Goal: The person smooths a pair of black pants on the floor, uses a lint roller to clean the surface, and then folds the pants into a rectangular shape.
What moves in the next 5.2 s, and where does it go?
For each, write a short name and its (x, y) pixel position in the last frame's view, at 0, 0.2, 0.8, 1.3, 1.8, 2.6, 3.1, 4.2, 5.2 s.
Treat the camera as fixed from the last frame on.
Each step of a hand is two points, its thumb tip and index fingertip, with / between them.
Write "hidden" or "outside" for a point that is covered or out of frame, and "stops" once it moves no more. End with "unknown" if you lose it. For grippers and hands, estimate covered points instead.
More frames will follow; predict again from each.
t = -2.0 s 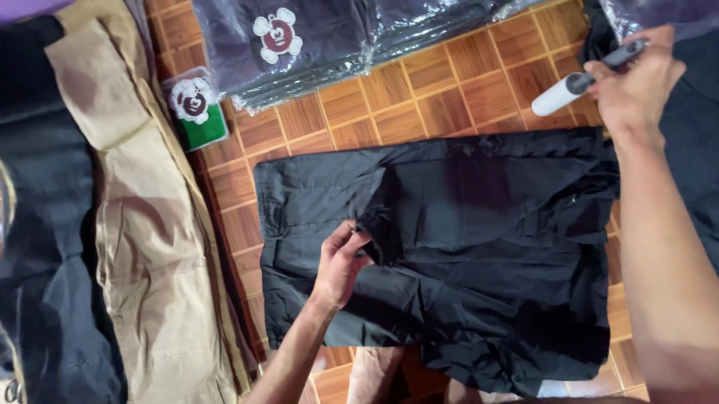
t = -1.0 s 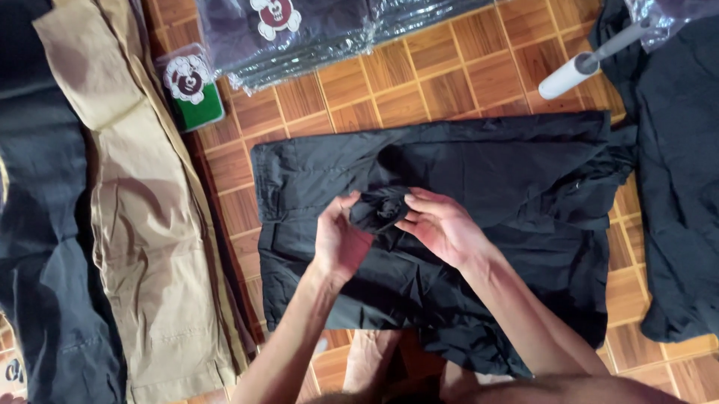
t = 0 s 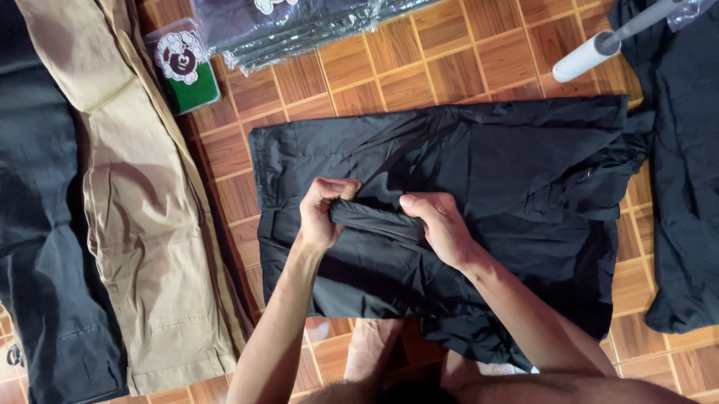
black garment with elastic cuffs: (472, 213) (466, 210) (445, 165) (427, 248) (491, 225) (445, 224) (441, 223) (435, 233) (434, 243)
left hand: (339, 183)/(332, 200) (336, 182)/(330, 201) (352, 176)/(365, 177) (358, 177)/(369, 178) (357, 198)/(349, 190) (289, 182)/(274, 182) (319, 194)/(308, 162) (310, 198)/(292, 168) (292, 178)/(275, 150)
right hand: (406, 202)/(403, 214) (404, 200)/(406, 220) (441, 178)/(422, 170) (428, 185)/(417, 173) (412, 201)/(418, 187) (477, 193)/(498, 169) (537, 180)/(571, 141) (572, 163)/(600, 133) (570, 146)/(588, 120)

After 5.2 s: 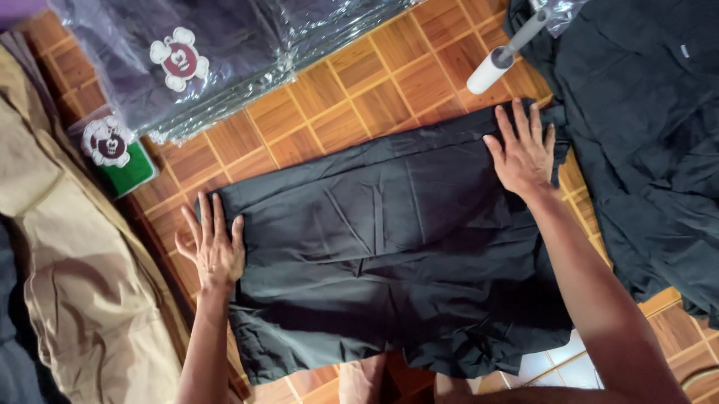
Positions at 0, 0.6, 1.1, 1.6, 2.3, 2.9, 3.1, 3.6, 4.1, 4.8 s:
black garment with elastic cuffs: (388, 252) (391, 251) (391, 253) (371, 240) stops
left hand: (237, 221)/(215, 198) (244, 299)/(230, 314) (241, 255)/(225, 267) (214, 250)/(210, 274) (209, 255)/(204, 279) (209, 255)/(202, 277) (210, 255)/(204, 277) (210, 256)/(203, 279) (209, 258)/(203, 280) (222, 276)/(202, 291)
right hand: (489, 135)/(499, 108) (527, 242)/(558, 254) (526, 177)/(544, 167) (497, 163)/(522, 131) (494, 146)/(505, 127) (531, 131)/(546, 120) (515, 131)/(527, 125) (512, 133)/(519, 138) (507, 142)/(507, 135) (505, 187)/(504, 186)

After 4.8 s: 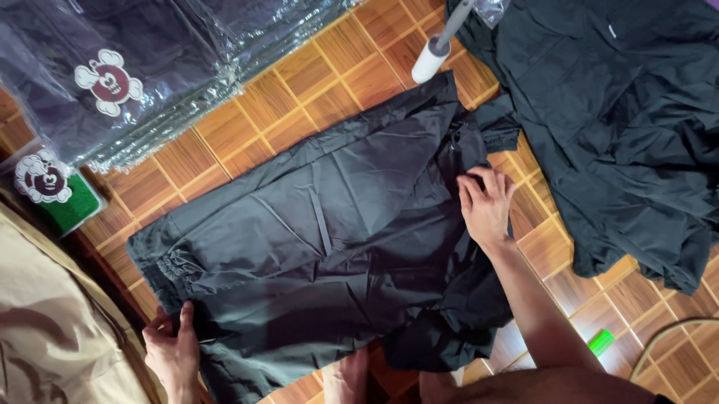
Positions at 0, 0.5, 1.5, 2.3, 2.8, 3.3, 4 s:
white lint roller with gray handle: (439, 46) (439, 46) (439, 46) (439, 46) (425, 47) (449, 154) (470, 229)
left hand: (186, 304)/(167, 322) (182, 307)/(168, 321) (219, 368)/(217, 367) (227, 397)/(204, 391) (226, 393)/(210, 387) (228, 384)/(218, 382) (232, 390)/(223, 384)
right hand: (460, 181)/(459, 179) (481, 192)/(503, 173) (499, 253)/(500, 243) (513, 311)/(516, 283) (430, 41)/(450, 55) (466, 196)/(456, 196) (484, 258)/(483, 242)

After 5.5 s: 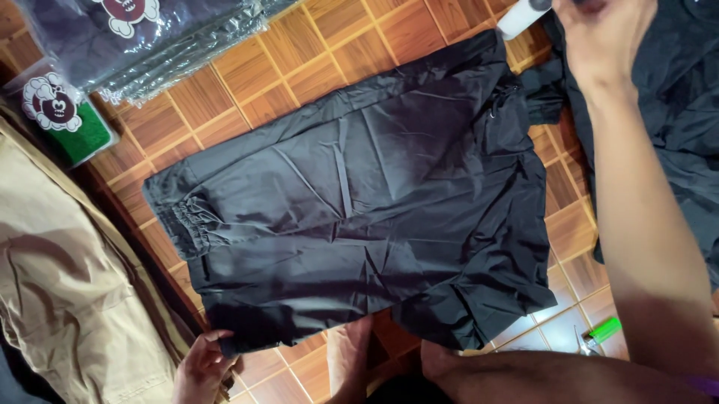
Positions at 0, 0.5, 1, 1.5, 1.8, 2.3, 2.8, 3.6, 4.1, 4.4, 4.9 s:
black garment with elastic cuffs: (365, 208) (361, 216) (370, 196) (356, 147) (360, 157) (359, 160) (360, 161) (366, 168) (372, 174) (374, 168) (372, 165)
white lint roller with gray handle: (532, 9) outside stops
left hand: (235, 356)/(230, 336) (204, 340)/(196, 333) (139, 264)/(137, 278) (171, 222)/(149, 226) (188, 264)/(172, 265) (197, 270)/(185, 282) (205, 289)/(190, 290) (192, 293)/(171, 288) (224, 249)/(184, 230) (224, 249)/(185, 233) (407, 322)/(372, 220)
right hand: outside (504, 282)/(513, 270) (584, 185)/(587, 135) (485, 59)/(491, 45) (536, 124)/(545, 111) (515, 120)/(515, 119) (523, 160)/(540, 132) (549, 172)/(563, 159) (460, 234)/(470, 237) (490, 220)/(482, 197) (457, 225)/(472, 186)

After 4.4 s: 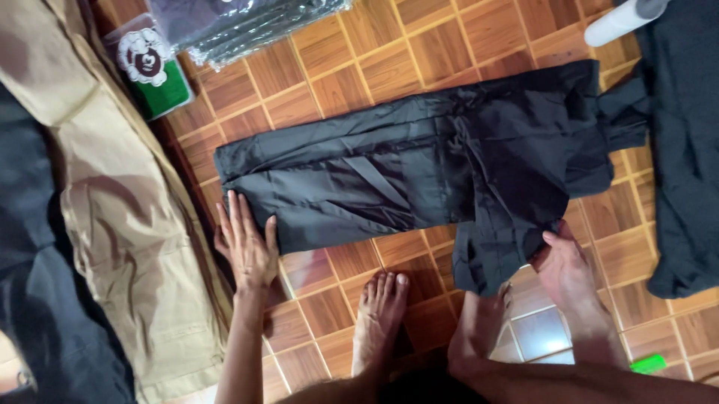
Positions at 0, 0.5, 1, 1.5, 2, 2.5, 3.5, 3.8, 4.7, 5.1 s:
black garment with elastic cuffs: (433, 163) (430, 159) (423, 162) (431, 147) (453, 132) (447, 143) (423, 152) (441, 150) stops
white lint roller with gray handle: (641, 10) (641, 10) (641, 10) (641, 10) (641, 10) (641, 10) (651, 9) (545, 154) (513, 225) (612, 188)
left hand: (273, 218)/(240, 197) (455, 319)/(431, 212) (422, 241)/(431, 227) (338, 97)/(329, 148) outside outside (378, 95)/(347, 68) (437, 145)/(438, 130) (440, 167)/(444, 136) (438, 167)/(444, 137)
right hand: (545, 235)/(540, 210) (516, 232)/(539, 195) (489, 218)/(496, 203) (538, 100)/(542, 82) (505, 113)/(542, 73) (489, 122)/(514, 82) (626, 58)/(661, 4) (574, 183)/(555, 173) (519, 246)/(529, 232) (615, 209)/(627, 199)

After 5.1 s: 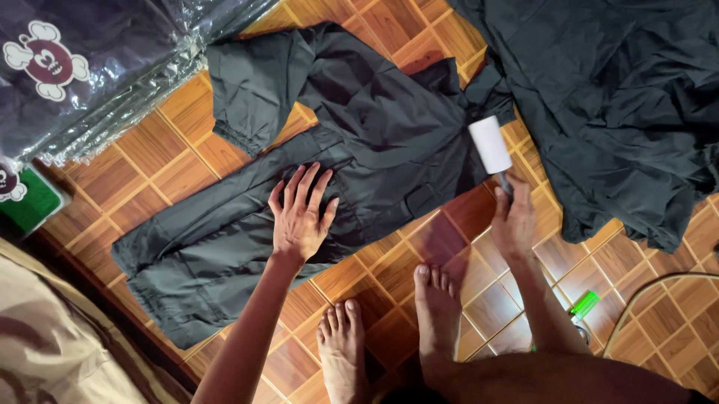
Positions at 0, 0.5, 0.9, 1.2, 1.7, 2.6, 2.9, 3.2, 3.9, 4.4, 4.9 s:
black garment with elastic cuffs: (348, 180) (348, 180) (348, 180) (348, 180) (348, 180) (348, 180) (348, 180) (348, 180) (340, 187) (331, 200) (340, 198)
white lint roller with gray handle: (497, 166) (397, 232) (404, 206) (380, 180) (314, 220) (230, 285) (207, 259) (226, 174) outside (458, 1) (458, 1)
left hand: (335, 200)/(330, 172) (327, 193)/(322, 171) (312, 186)/(308, 178) (272, 200)/(265, 191) (153, 304)/(142, 289) (138, 313)/(136, 298) (142, 315)/(140, 292) (146, 310)/(140, 293) (164, 294)/(157, 299) (158, 304)/(167, 320) (171, 314)/(172, 325)
right hand: (501, 187)/(506, 175) (411, 256)/(406, 231) (416, 230)/(410, 215) (397, 201)/(389, 187) (338, 226)/(326, 219) (247, 280)/(237, 280) (230, 260)/(216, 255) (258, 196)/(241, 180) outside outside (456, 129)/(478, 123)

